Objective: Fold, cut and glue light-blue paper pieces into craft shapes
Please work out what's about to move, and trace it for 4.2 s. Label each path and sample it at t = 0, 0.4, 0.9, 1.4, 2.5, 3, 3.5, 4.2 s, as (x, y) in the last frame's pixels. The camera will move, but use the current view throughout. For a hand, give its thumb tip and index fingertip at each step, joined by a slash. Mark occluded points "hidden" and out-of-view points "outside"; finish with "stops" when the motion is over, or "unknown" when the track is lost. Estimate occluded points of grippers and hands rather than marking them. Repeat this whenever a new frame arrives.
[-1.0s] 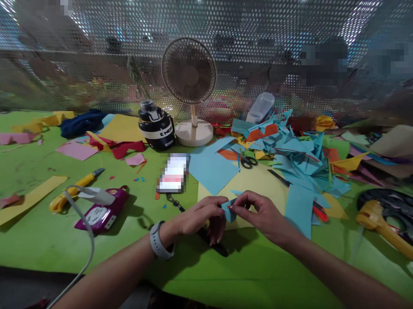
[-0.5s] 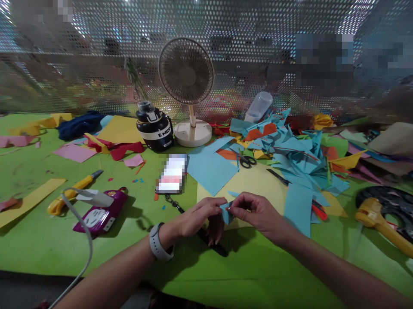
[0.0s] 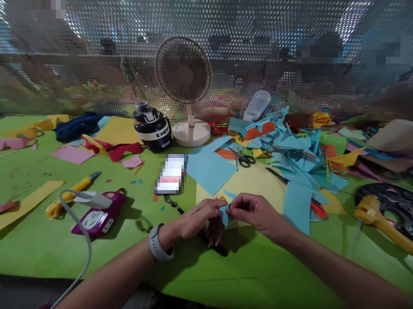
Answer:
light-blue paper glasses cutout: (225, 211) (225, 211) (225, 212) (225, 212) (226, 211) (229, 194) (230, 196) (232, 199)
left hand: (224, 212)/(225, 225) (222, 212)/(224, 223) (224, 212)/(224, 224) (224, 213)/(224, 227) (225, 210)/(227, 223) stops

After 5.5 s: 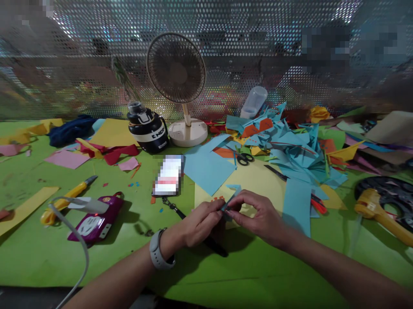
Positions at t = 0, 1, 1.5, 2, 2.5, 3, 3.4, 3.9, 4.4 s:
light-blue paper glasses cutout: (229, 201) (230, 212) (231, 205) (232, 206) (234, 208) (235, 211) (236, 212) (234, 210) (236, 201)
left hand: (223, 211)/(227, 224) (215, 192)/(220, 205) (221, 192)/(210, 173) (221, 193)/(217, 179) (224, 197)/(223, 184) (225, 200)/(224, 189) (225, 200)/(221, 189) (225, 198)/(221, 185) (207, 183)/(209, 174)
right hand: (229, 213)/(229, 211) (230, 202)/(233, 211) (233, 197)/(233, 206) (232, 197)/(230, 204) (232, 201)/(231, 207) (232, 202)/(232, 209) (232, 201)/(232, 209) (232, 202)/(230, 208) (235, 193)/(234, 200)

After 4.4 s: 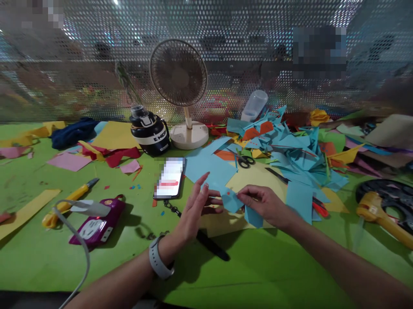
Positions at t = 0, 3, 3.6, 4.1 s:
light-blue paper glasses cutout: (238, 204) (229, 190) (220, 189) (221, 188)
yellow hot glue gun: (381, 217) (347, 167) (253, 196) (253, 198)
left hand: (209, 186)/(211, 176) (220, 194)/(215, 199) (216, 196)/(213, 201) (216, 195)/(214, 201)
right hand: (237, 196)/(236, 203) (332, 178)/(320, 183) (242, 210)/(241, 212) (243, 208)/(238, 206)

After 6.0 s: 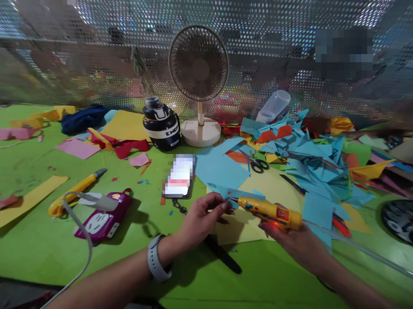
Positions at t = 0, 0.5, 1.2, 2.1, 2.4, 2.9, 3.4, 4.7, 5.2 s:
light-blue paper glasses cutout: (237, 194) (237, 194) (236, 194) (237, 194) (237, 194) (235, 194) (235, 194) (233, 188) (231, 186)
yellow hot glue gun: (272, 211) (272, 211) (272, 212) (273, 211) (273, 211) (339, 217) (383, 221) outside hidden
left hand: (230, 205)/(228, 209) (231, 205)/(228, 209) (231, 205)/(228, 209) (230, 205)/(229, 209) (229, 204)/(230, 208) (228, 204)/(227, 207) (230, 203)/(224, 203) (224, 196)/(219, 196) (220, 192)/(216, 193)

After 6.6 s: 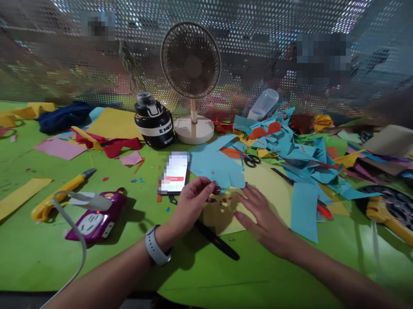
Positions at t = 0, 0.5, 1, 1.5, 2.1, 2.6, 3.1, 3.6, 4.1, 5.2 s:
light-blue paper glasses cutout: (226, 178) (227, 179) (228, 188) (227, 187) (235, 192) (237, 199) (237, 200) (239, 197) (242, 194) (239, 191)
left hand: (218, 185)/(215, 187) (218, 185)/(214, 188) (228, 195)/(224, 199) (229, 198)/(226, 201) (230, 200)/(227, 204) (234, 204)/(232, 206) (233, 203)/(230, 207) (237, 214)/(233, 205) (233, 204)/(232, 199) (229, 198)/(225, 198)
right hand: (234, 215)/(232, 194) (264, 183)/(246, 185) (235, 206)/(227, 183) (227, 215)/(223, 186) (242, 196)/(235, 176) (241, 190)/(236, 177) (242, 191)/(236, 175) (242, 189)/(238, 174) (247, 185)/(242, 172) (386, 232)/(391, 224)

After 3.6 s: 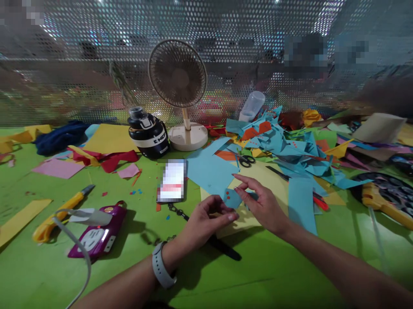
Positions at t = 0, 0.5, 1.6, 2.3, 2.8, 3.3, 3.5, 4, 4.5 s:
light-blue paper glasses cutout: (235, 197) (237, 194) (235, 192) (233, 191) (228, 189) stops
yellow hot glue gun: (383, 204) (383, 204) (383, 204) (327, 200) (267, 196) (258, 206) stops
left hand: (234, 215)/(230, 206) (229, 205)/(228, 201) (225, 200)/(222, 200) (225, 197)/(223, 199) (221, 193)/(220, 196) (223, 194)/(222, 196) stops
right hand: (237, 189)/(232, 176) (241, 185)/(236, 173) (383, 218)/(387, 209) unknown

